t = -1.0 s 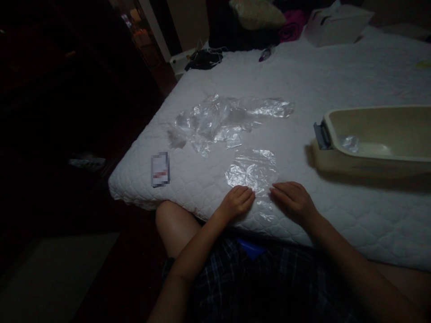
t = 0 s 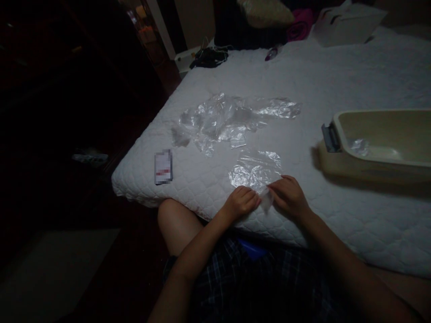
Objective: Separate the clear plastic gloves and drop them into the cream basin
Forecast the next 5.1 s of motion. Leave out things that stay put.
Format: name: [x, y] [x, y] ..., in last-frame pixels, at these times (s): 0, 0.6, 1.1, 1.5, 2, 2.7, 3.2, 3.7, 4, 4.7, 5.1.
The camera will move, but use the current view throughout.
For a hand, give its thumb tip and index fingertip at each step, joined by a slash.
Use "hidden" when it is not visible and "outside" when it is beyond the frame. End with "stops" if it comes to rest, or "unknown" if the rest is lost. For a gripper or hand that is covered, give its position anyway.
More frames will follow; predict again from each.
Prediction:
left hand: [259, 201]/[258, 199] [260, 202]/[257, 200] [259, 202]/[257, 201] [258, 202]/[258, 201] [259, 202]/[258, 200] [257, 200]/[256, 194] [256, 199]/[256, 193] [256, 200]/[257, 192] [256, 200]/[260, 195] [269, 202]/[270, 195] [269, 202]/[270, 195]
right hand: [272, 191]/[269, 190] [269, 189]/[265, 188] [268, 193]/[267, 189] [264, 194]/[262, 191] [264, 193]/[259, 188] [262, 193]/[258, 188] [265, 192]/[261, 187] [289, 188]/[288, 181] [300, 177]/[301, 172] [295, 180]/[293, 175] [289, 184]/[288, 183]

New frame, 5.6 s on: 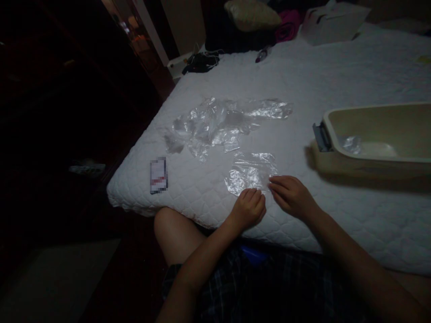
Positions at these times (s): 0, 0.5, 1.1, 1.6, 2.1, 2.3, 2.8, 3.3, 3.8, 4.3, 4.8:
left hand: [264, 205]/[265, 198] [264, 207]/[267, 197] [265, 207]/[267, 196] [265, 208]/[268, 198] [224, 171]/[226, 169] [227, 164]/[228, 167] [233, 168]/[232, 167] [234, 168]/[234, 165] [233, 169]/[234, 168] [234, 173]/[234, 164] [226, 170]/[224, 167]
right hand: [274, 193]/[267, 186] [276, 191]/[269, 186] [276, 192]/[267, 188] [277, 191]/[268, 185] [287, 171]/[287, 168] [281, 167]/[280, 170] [272, 167]/[272, 166] [273, 168]/[271, 165] [274, 168]/[273, 167] [276, 166]/[273, 162] [282, 166]/[284, 171]

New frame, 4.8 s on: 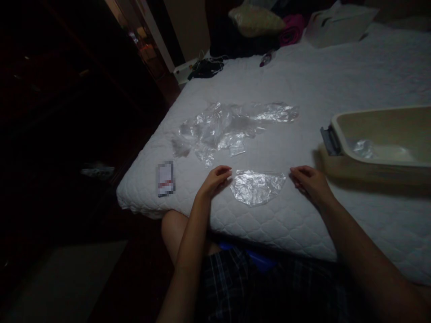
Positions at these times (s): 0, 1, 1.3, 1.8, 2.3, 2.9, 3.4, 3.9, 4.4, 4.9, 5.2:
clear plastic glove: [258, 186] [258, 184] [257, 185] [257, 186] [257, 185] [257, 186] [257, 188] [256, 189] [253, 191] stops
left hand: [232, 174]/[230, 171] [237, 183]/[236, 183] [240, 186]/[237, 185] [240, 186]/[237, 186] [241, 186]/[238, 184] [241, 187]/[239, 187] [238, 188]/[238, 186] stops
right hand: [290, 170]/[291, 175] [280, 179]/[281, 183] [277, 181]/[280, 182] [274, 182]/[278, 182] [275, 181]/[278, 180] [277, 182]/[279, 179] [279, 184]/[279, 181] [280, 187]/[278, 176] [271, 189]/[264, 176] [270, 208]/[264, 205] [268, 213]/[261, 206]

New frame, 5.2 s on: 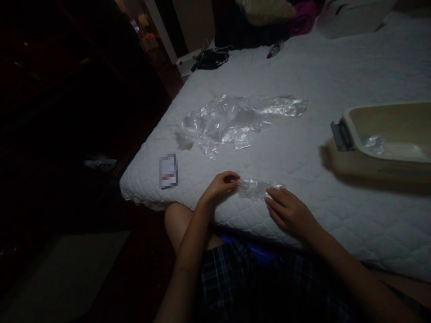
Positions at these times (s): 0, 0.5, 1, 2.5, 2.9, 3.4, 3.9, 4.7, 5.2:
clear plastic glove: [259, 188] [260, 190] [256, 190] [265, 185] [263, 185] [261, 185] [263, 187] [264, 175] [264, 174]
left hand: [239, 183]/[240, 179] [251, 205]/[253, 189] [251, 204]/[252, 188] [244, 192]/[249, 185] [255, 190]/[260, 187] [254, 189]/[257, 185] [255, 189]/[259, 184] [257, 179]/[254, 184] [258, 177]/[253, 184]
right hand: [272, 208]/[265, 200] [276, 213]/[267, 199] [259, 204]/[260, 182] [278, 186]/[271, 189] [277, 187]/[270, 185] [275, 189]/[267, 179] [273, 190]/[266, 185] [271, 180]/[270, 180] [271, 178]/[273, 172]

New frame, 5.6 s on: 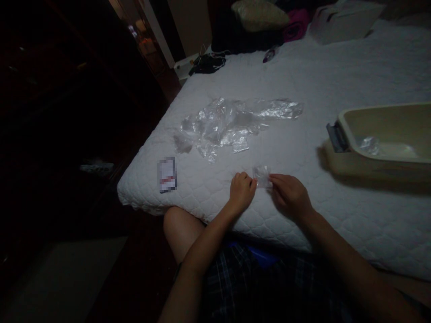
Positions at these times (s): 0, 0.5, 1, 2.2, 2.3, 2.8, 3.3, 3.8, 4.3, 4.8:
clear plastic glove: [262, 177] [260, 176] [259, 176] [263, 180] [265, 179] [277, 179] [312, 171] [390, 135] [364, 145] [350, 148]
left hand: [256, 179]/[253, 186] [253, 179]/[252, 186] [253, 184]/[257, 181] [258, 179]/[255, 181] [261, 179]/[258, 180] [273, 181]/[267, 179] [275, 174]/[275, 177] [267, 167]/[272, 171] [264, 167]/[271, 170] [264, 167]/[271, 170]
right hand: [271, 188]/[265, 178] [262, 196]/[257, 179] [266, 194]/[262, 178] [287, 175]/[279, 172] [283, 176]/[277, 173] [280, 175]/[282, 175] [320, 162]/[323, 162] [394, 126]/[418, 117] [360, 143]/[364, 143] [349, 156]/[345, 153]

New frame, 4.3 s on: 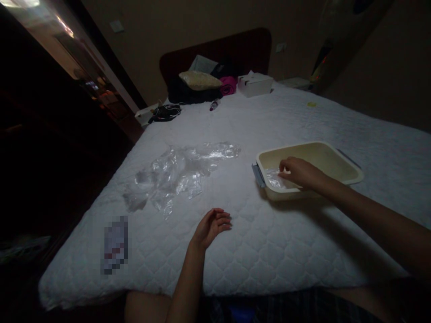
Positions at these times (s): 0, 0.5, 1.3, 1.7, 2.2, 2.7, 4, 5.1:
clear plastic glove: [193, 187] [193, 187] [193, 187] [193, 187] [193, 187] [196, 186] [216, 220] [212, 223]
left hand: [216, 209]/[222, 211] [216, 209]/[222, 212] [212, 211]/[217, 214] [193, 218]/[193, 213] [192, 216]/[191, 211] [192, 216]/[191, 211] [207, 214]/[213, 221] [203, 214]/[204, 213]
right hand: [278, 175]/[280, 174] [276, 184]/[273, 182] [227, 201]/[224, 193] [226, 204]/[225, 195] [191, 200]/[184, 190] [193, 184]/[194, 179] [214, 217]/[222, 212] [216, 214]/[218, 209]

